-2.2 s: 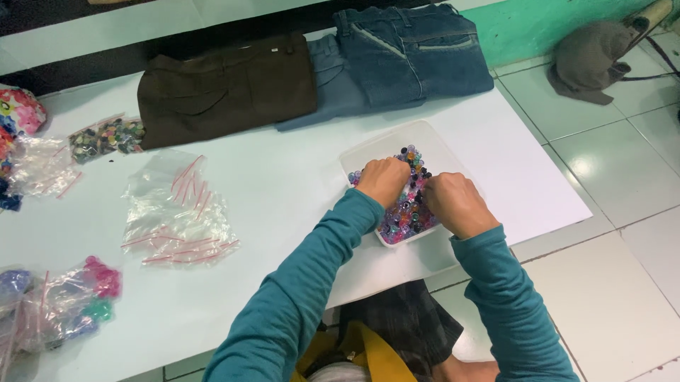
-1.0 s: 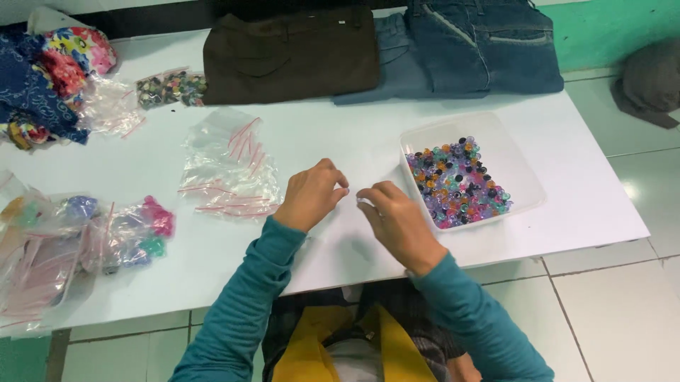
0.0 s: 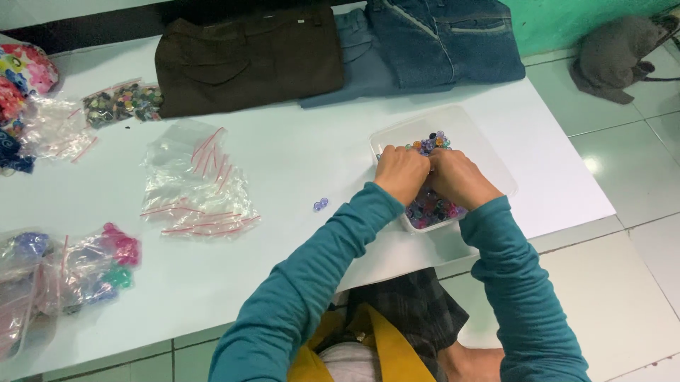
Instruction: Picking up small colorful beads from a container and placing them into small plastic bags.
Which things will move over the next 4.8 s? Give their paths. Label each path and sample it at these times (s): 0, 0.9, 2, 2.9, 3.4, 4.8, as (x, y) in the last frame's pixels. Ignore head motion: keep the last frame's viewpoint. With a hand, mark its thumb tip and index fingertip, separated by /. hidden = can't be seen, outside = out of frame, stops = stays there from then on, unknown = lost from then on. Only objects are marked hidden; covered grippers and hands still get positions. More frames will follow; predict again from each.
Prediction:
purple bead: hidden (380, 178) hidden (316, 191) stops
purple bead: hidden (410, 162) hidden (322, 191) stops
left hand: (412, 168)/(413, 173) (377, 185)/(374, 177) (378, 185)/(380, 178) (410, 171)/(410, 169) (321, 223)/(317, 219) (404, 178)/(407, 183)
right hand: (433, 178)/(428, 181) (414, 163)/(413, 158) (418, 183)/(415, 178) (435, 189)/(430, 180) (332, 226)/(328, 218) (428, 204)/(425, 204)

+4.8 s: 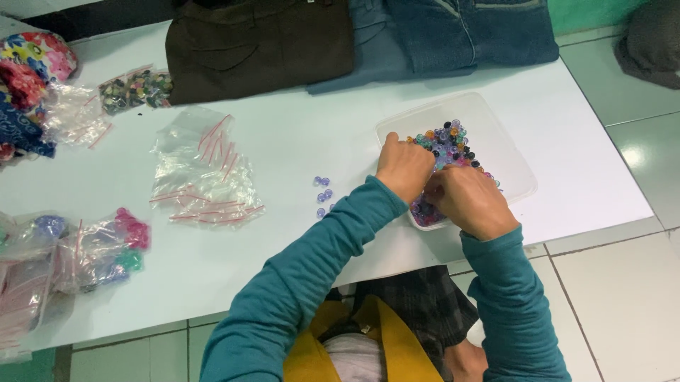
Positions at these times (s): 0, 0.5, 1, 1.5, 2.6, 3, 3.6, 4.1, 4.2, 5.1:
purple bead: hidden hidden hidden (338, 147) (313, 170) stops
purple bead: hidden hidden hidden (407, 170) (324, 170) stops
purple bead: hidden hidden hidden hidden hidden hidden hidden (403, 135) (369, 132) hidden
purple bead: hidden hidden hidden hidden hidden hidden hidden (416, 142) (402, 139) hidden
left hand: (412, 168)/(414, 174) (412, 166)/(412, 170) (416, 164)/(417, 165) (338, 152)/(333, 145) (408, 144)/(412, 146) (408, 146)/(412, 151) (411, 144)/(415, 150) (399, 139)/(397, 132) (365, 139)/(362, 131) (226, 139)/(228, 130)
right hand: (434, 197)/(431, 197) (440, 183)/(433, 177) (440, 174)/(437, 167) (407, 172)/(408, 161) (434, 156)/(424, 155) (431, 162)/(435, 162) (435, 163)/(439, 163) (423, 143)/(422, 137) (405, 141)/(405, 133) (271, 137)/(267, 133)

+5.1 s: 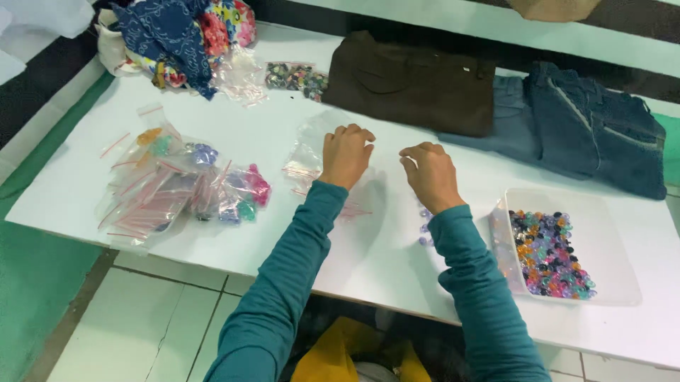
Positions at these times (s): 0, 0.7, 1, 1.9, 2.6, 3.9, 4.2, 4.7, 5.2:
small clear zip bag: hidden (353, 148) (384, 157) (422, 185) (415, 176) (414, 186) (416, 185) (417, 186) (419, 191)
left hand: (368, 147)/(372, 140) (342, 153)/(336, 133) (383, 154)/(382, 146) (432, 210)/(437, 162) (426, 195)/(429, 162) (426, 206)/(426, 172) (428, 206)/(426, 170) (428, 208)/(426, 172) (430, 212)/(430, 177)
right hand: (406, 161)/(403, 156) (373, 140)/(363, 141) (396, 155)/(390, 153) (431, 196)/(430, 196) (433, 195)/(429, 189) (443, 182)/(440, 174) (432, 199)/(435, 198) (422, 206)/(426, 203) (439, 186)/(440, 179)

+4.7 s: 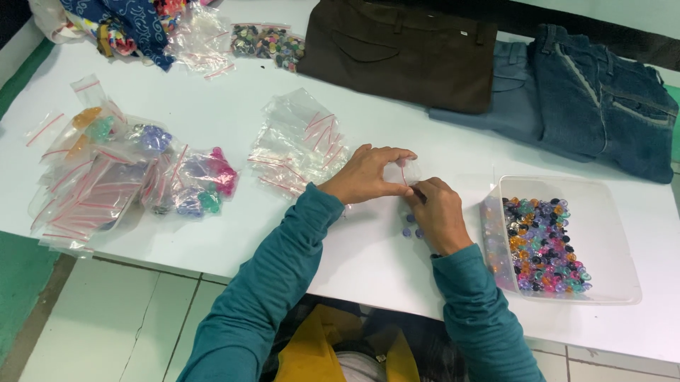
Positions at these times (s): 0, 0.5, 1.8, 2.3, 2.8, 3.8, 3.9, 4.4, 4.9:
small clear zip bag: (402, 173) (404, 179) (403, 179) (404, 180) (404, 182) (395, 159) (399, 163) (411, 190) (390, 153)
left hand: (414, 198)/(413, 157) (415, 203)/(418, 163) (413, 201)/(415, 163) (412, 203)/(414, 165) (412, 204)/(416, 166) (405, 183)/(408, 143) (408, 187)/(412, 148) (423, 213)/(431, 174) (399, 178)/(400, 137)
right hand: (409, 194)/(413, 191) (426, 175)/(428, 167) (431, 186)/(429, 179) (447, 194)/(446, 189) (458, 199)/(453, 194) (411, 219)/(407, 211) (411, 218)/(407, 211) (427, 187)/(427, 175) (407, 241)/(399, 227)

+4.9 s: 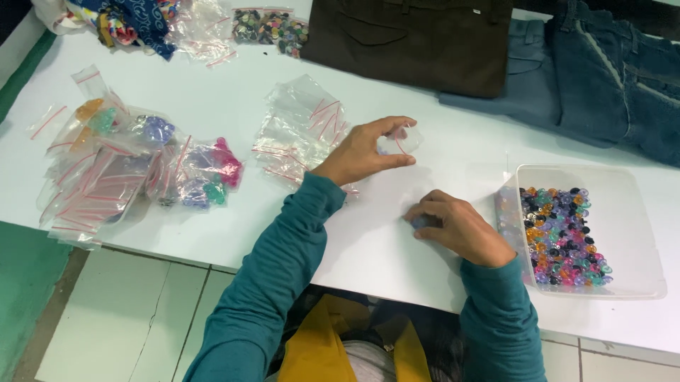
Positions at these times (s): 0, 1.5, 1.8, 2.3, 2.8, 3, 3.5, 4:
small clear zip bag: (399, 141) (434, 181) (435, 179) (433, 180) (354, 196) (286, 196) (225, 188) (219, 196)
pile of empty zip bags: (302, 131) (302, 131) (302, 131) (302, 131) (302, 131) (302, 131) (311, 140) (347, 137)
left hand: (409, 166)/(410, 123) (438, 176)/(434, 170) (438, 175)/(434, 170) (431, 184)/(429, 175) (352, 201)/(348, 193) (277, 208)/(254, 184) (258, 209)/(248, 191) (275, 208)/(269, 195)
right hand: (417, 232)/(409, 217) (448, 178)/(461, 151) (436, 183)/(457, 147) (434, 178)/(433, 176) (359, 191)/(358, 191) (285, 192)/(286, 183) (241, 156)/(230, 127) (309, 160)/(311, 136)

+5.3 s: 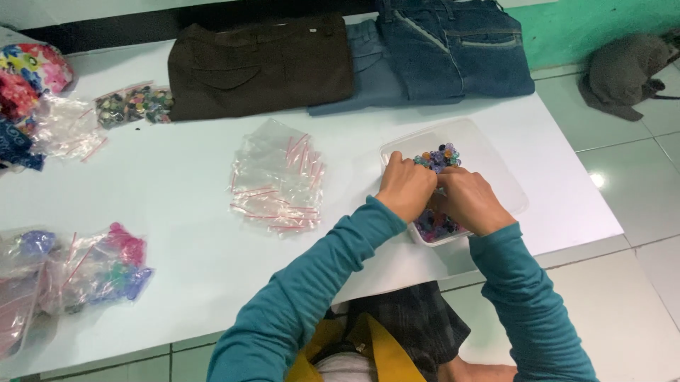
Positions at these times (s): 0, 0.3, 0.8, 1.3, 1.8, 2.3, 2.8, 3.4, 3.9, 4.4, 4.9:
orange bead: hidden hidden (364, 182) (350, 195) (339, 206) stops
orange bead: hidden hidden (391, 186) (340, 207) (349, 213) (349, 213) (349, 213) hidden hidden hidden hidden
orange bead: hidden hidden hidden hidden hidden hidden hidden (379, 217) (341, 218) hidden hidden
left hand: (419, 186)/(419, 193) (414, 181)/(415, 190) (362, 187)/(358, 177) (334, 200)/(333, 190) (422, 190)/(424, 193) (422, 184)/(422, 192) (428, 183)/(428, 188) (360, 209)/(358, 204) (338, 219)/(338, 214) (407, 176)/(410, 176) (415, 168)/(413, 176)
right hand: (436, 202)/(434, 196) (438, 199)/(434, 199) (396, 192)/(391, 185) (346, 211)/(338, 202) (436, 209)/(444, 210) (449, 203)/(445, 201) (449, 191)/(445, 190) (382, 224)/(377, 211) (346, 227)/(342, 212) (431, 185)/(428, 180) (437, 187)/(436, 190)

